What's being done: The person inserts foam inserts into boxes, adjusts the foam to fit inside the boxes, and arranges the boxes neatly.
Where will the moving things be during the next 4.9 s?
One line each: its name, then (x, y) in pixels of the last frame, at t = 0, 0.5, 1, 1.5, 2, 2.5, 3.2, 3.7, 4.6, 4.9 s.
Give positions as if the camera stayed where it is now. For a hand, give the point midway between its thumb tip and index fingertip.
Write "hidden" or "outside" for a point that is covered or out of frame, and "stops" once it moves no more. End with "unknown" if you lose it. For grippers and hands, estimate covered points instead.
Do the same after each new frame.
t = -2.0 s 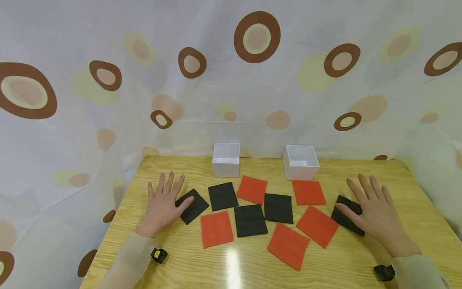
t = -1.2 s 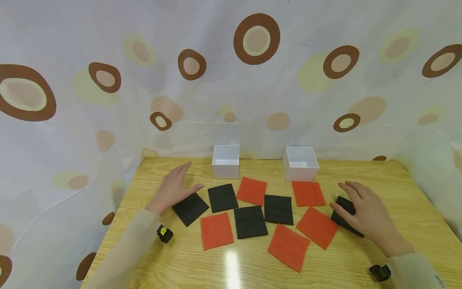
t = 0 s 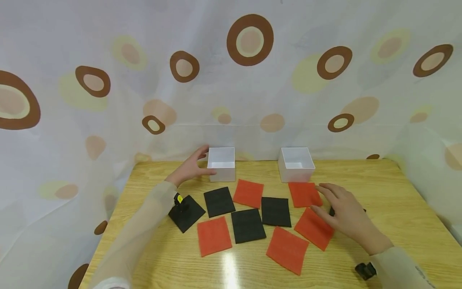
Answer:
red foam square: (214, 236) (214, 236) (214, 236) (214, 236) (214, 236) (214, 236) (214, 238) (215, 238) (222, 215) (226, 196)
right hand: (315, 197) (314, 196) (296, 198) (258, 211) (234, 220) (228, 229) (227, 231) (227, 230) (236, 210) (240, 193)

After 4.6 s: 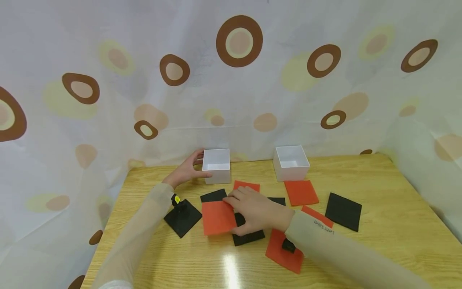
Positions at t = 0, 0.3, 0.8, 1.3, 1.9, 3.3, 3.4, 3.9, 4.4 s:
red foam square: (219, 218) (221, 198) (223, 170) (219, 161) (217, 158) (216, 160) stops
right hand: (232, 212) (236, 194) (237, 169) (233, 160) (230, 158) (226, 164) (224, 164) (216, 172) (218, 173)

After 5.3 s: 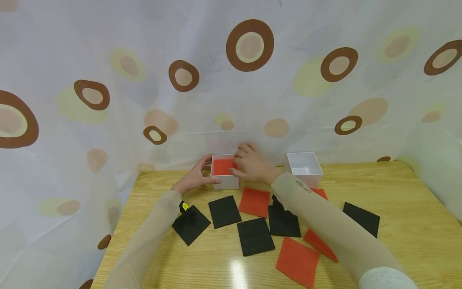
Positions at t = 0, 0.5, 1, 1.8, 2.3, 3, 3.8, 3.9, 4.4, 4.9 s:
right hand: (237, 167) (233, 168) (228, 168) (219, 170) (222, 171) (242, 175) (263, 194) (264, 196) (266, 202) (267, 200)

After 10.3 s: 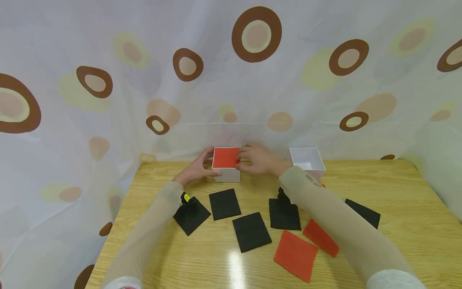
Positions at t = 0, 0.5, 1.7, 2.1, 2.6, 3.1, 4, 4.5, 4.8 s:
right hand: (242, 164) (239, 163) (225, 171) (238, 162) (239, 162) (240, 162) (266, 177) (286, 203) (291, 216)

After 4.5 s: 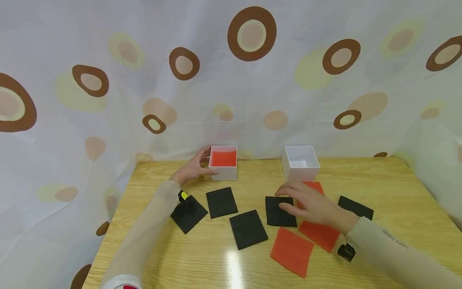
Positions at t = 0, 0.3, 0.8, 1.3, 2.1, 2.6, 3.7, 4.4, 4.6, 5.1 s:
red foam square: (292, 252) (292, 252) (292, 252) (292, 252) (291, 253) (289, 254) (287, 247) (277, 209) (270, 199) (255, 184)
right hand: (282, 200) (287, 213) (295, 231) (298, 243) (295, 253) (296, 253) (297, 243) (288, 208) (282, 198) (268, 183)

